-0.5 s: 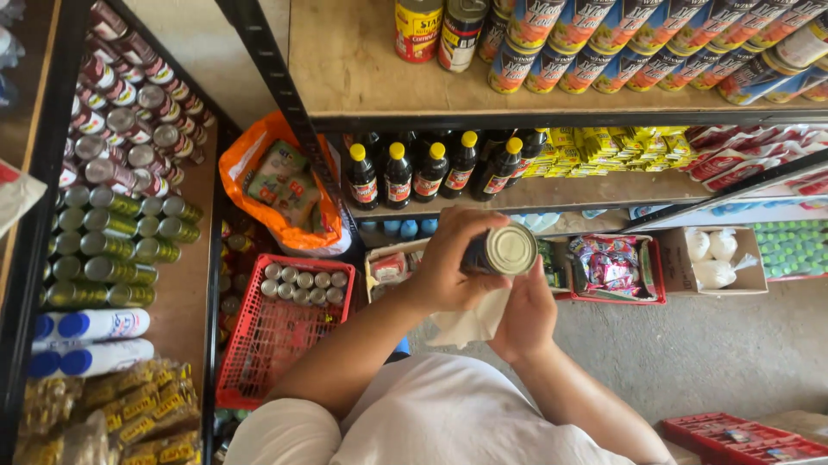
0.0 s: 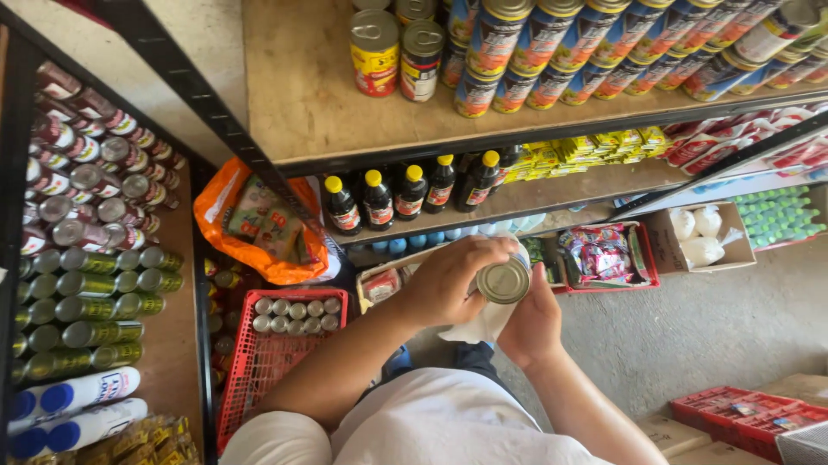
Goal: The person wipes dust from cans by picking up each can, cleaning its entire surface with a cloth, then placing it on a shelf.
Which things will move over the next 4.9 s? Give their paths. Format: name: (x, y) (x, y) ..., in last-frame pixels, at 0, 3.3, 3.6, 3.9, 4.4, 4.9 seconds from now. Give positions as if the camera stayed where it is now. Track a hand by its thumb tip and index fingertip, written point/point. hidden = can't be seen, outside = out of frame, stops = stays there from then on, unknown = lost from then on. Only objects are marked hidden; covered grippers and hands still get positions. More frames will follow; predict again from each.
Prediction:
white wiping cloth: (481, 323) hidden hidden hidden (557, 279) (453, 295)
left hand: (493, 287)/(505, 253) outside outside outside (368, 68)/(363, 65) (453, 296)/(449, 289)

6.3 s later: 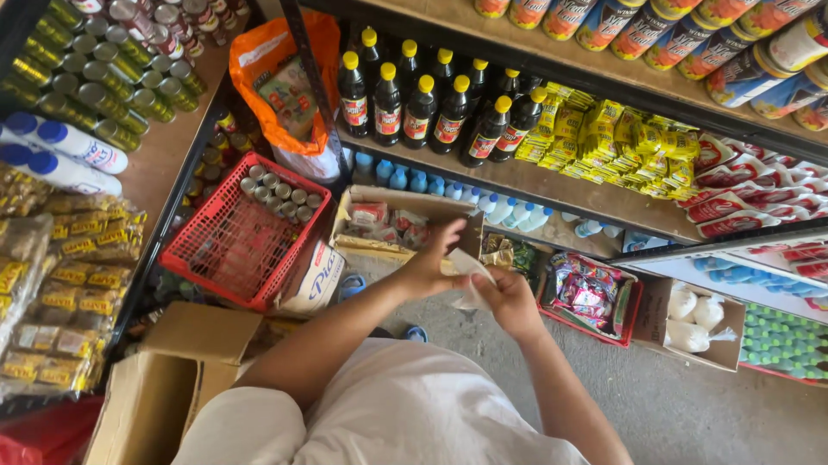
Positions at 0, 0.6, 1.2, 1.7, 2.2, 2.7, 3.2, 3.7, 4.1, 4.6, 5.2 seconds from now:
white wiping cloth: (471, 276) (459, 274) (419, 268) (378, 262) (395, 258) (426, 281) (448, 283) (400, 249) (464, 260) (560, 299) (560, 352)
blue-labelled fruit can with gold lid: (248, 186) (248, 186) (248, 186) (248, 186) (248, 186) (254, 196) (224, 197) (197, 108) (297, 79) (527, 240) (666, 315)
left hand: (468, 278)/(456, 220) (441, 239)/(435, 251) (387, 218)/(381, 243) (331, 240)/(339, 253) (300, 240)/(300, 245) (276, 215)/(268, 217) (249, 240)/(245, 238) (271, 185)/(264, 169) (327, 148)/(353, 133) (516, 275)/(527, 186) (583, 285)/(593, 218)
right hand: (483, 274)/(472, 279) (501, 277)/(501, 287) (384, 263)/(382, 257) (351, 260)/(342, 249) (379, 247)/(383, 237) (414, 276)/(404, 273) (434, 295)/(427, 291) (378, 242)/(374, 224) (437, 239)/(425, 220) (570, 315)/(568, 245) (574, 395)/(601, 307)

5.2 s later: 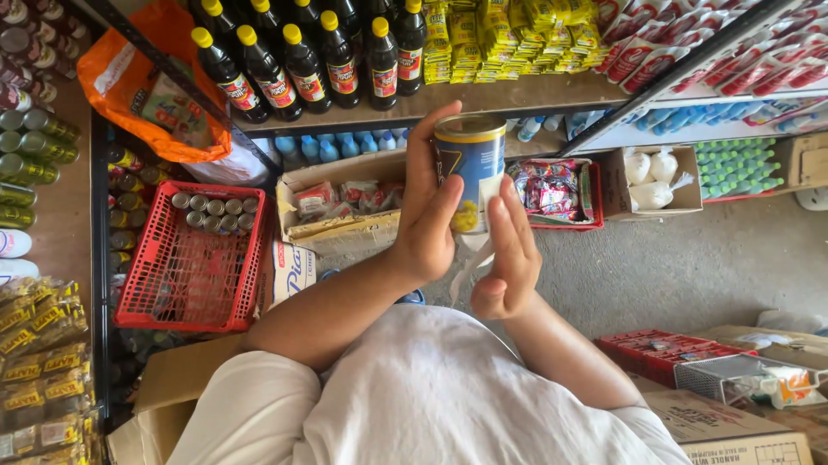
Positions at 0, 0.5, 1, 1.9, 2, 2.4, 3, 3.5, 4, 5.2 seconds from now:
white wiping cloth: (476, 253) (483, 250) (487, 249) (511, 237) (506, 250) (497, 247) (497, 233) (425, 216) (320, 204) (257, 191)
blue-labelled fruit can with gold lid: (470, 173) (492, 163) (511, 168) (521, 175) (514, 180) (507, 173) (488, 178) (381, 144) (229, 110) (159, 87)
left hand: (457, 182)/(454, 114) (468, 171)/(474, 109) (489, 182)/(482, 117) (515, 195)/(495, 125) (500, 187)/(487, 126) (478, 167)/(492, 119) (476, 178)/(500, 128) (406, 149)/(434, 110) (301, 130)/(342, 90) (263, 128)/(291, 81)
right hand: (499, 285)/(499, 196) (514, 283)/(516, 191) (503, 294)/(513, 206) (505, 293)/(530, 202) (505, 289)/(528, 199) (490, 283)/(519, 196) (497, 251)/(528, 160) (422, 229)/(461, 139) (322, 201)/(373, 114) (244, 209)/(309, 133)

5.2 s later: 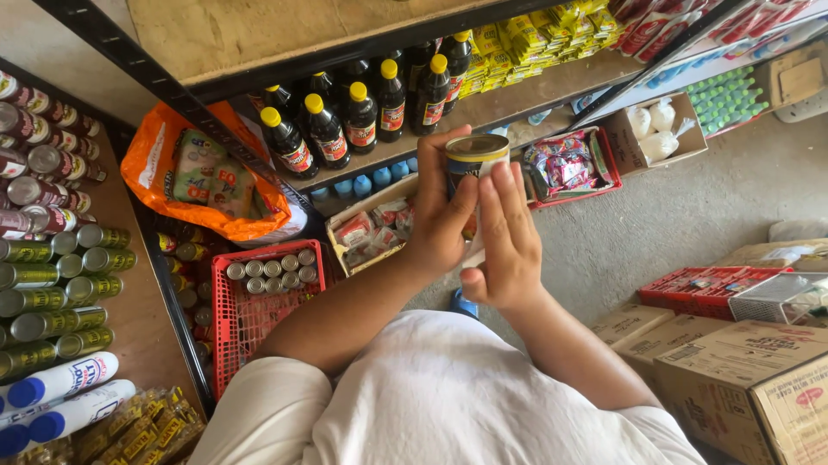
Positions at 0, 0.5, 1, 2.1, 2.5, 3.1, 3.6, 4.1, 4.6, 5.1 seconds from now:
white wiping cloth: (474, 245) (523, 208) (595, 187) (590, 220) (560, 182) (541, 225) (543, 235) (544, 232) (556, 224) (556, 208)
blue-labelled fruit can with gold lid: (475, 178) (518, 176) (586, 174) (575, 158) (553, 158) (530, 161) (531, 169) (528, 167) (535, 171) (541, 162)
left hand: (474, 184)/(467, 132) (500, 162)/(523, 130) (571, 159)/(591, 125) (552, 134)/(573, 105) (520, 134)/(549, 107) (522, 144)/(523, 102) (508, 149)/(524, 116) (507, 145)/(520, 113) (532, 153)/(530, 111) (520, 145)/(537, 118)
right hand: (476, 266)/(503, 176) (522, 257)/(545, 162) (589, 246)/(605, 155) (587, 250)/(587, 163) (549, 245)/(558, 153) (539, 250)/(547, 168) (541, 248)/(551, 167) (538, 246)/(539, 169) (556, 231)/(557, 153) (567, 212)/(572, 124)

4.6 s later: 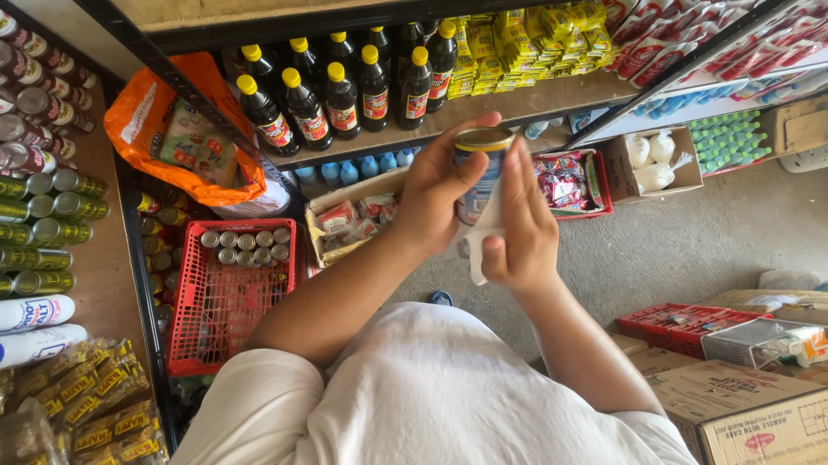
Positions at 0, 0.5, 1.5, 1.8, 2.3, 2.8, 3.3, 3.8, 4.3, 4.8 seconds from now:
white wiping cloth: (488, 230) (489, 214) (487, 241) (499, 213) (478, 170) (520, 175) (506, 250) (499, 236) (508, 235) (497, 236)
blue-labelled fruit can with gold lid: (481, 174) (493, 168) (479, 161) (496, 166) (483, 162) (492, 157) (512, 183) (509, 185) (501, 175) (503, 179)
left hand: (478, 156)/(486, 114) (473, 147)/(496, 123) (452, 140)/(475, 96) (495, 160)/(495, 107) (455, 142)/(477, 117) (481, 159)/(478, 127) (512, 223)/(510, 155) (512, 211)/(504, 143) (515, 209)/(500, 132) (519, 205)/(498, 146)
right hand: (484, 236)/(502, 159) (494, 218)/(519, 133) (518, 260)/(512, 171) (508, 231)/(527, 139) (475, 220)/(492, 137) (524, 240)/(582, 139) (588, 168)/(516, 123) (567, 214)/(580, 143) (566, 179)/(507, 150) (573, 188)/(524, 148)

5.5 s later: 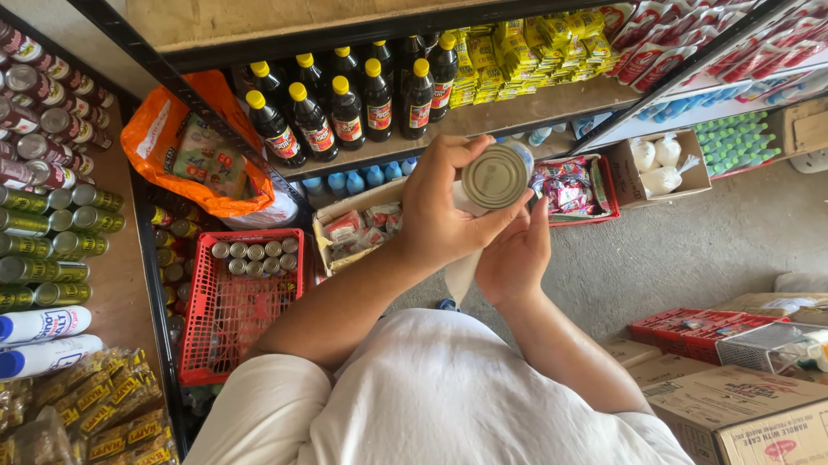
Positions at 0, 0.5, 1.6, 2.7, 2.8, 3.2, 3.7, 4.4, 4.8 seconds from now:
white wiping cloth: (466, 258) (478, 245) (563, 190) (576, 169) (582, 169) (542, 165) (638, 185) (564, 204) (483, 211)
blue-labelled fruit can with gold lid: (499, 173) (497, 171) (514, 173) (538, 141) (546, 141) (502, 137) (504, 167) (526, 216) (441, 218)
left hand: (522, 192)/(479, 145) (520, 191)/(482, 143) (527, 170)/(543, 132) (554, 123)/(552, 90) (561, 123)/(557, 91) (517, 121)/(508, 89) (514, 155)/(503, 118) (545, 243)/(556, 162) (472, 248)/(469, 154)
right hand: (551, 199)/(495, 169) (561, 188)/(514, 157) (592, 156)/(577, 143) (562, 215)/(559, 196) (548, 222)/(548, 177) (560, 194)/(554, 191) (701, 171)/(677, 163) (567, 257)/(553, 203) (513, 309)/(485, 227)

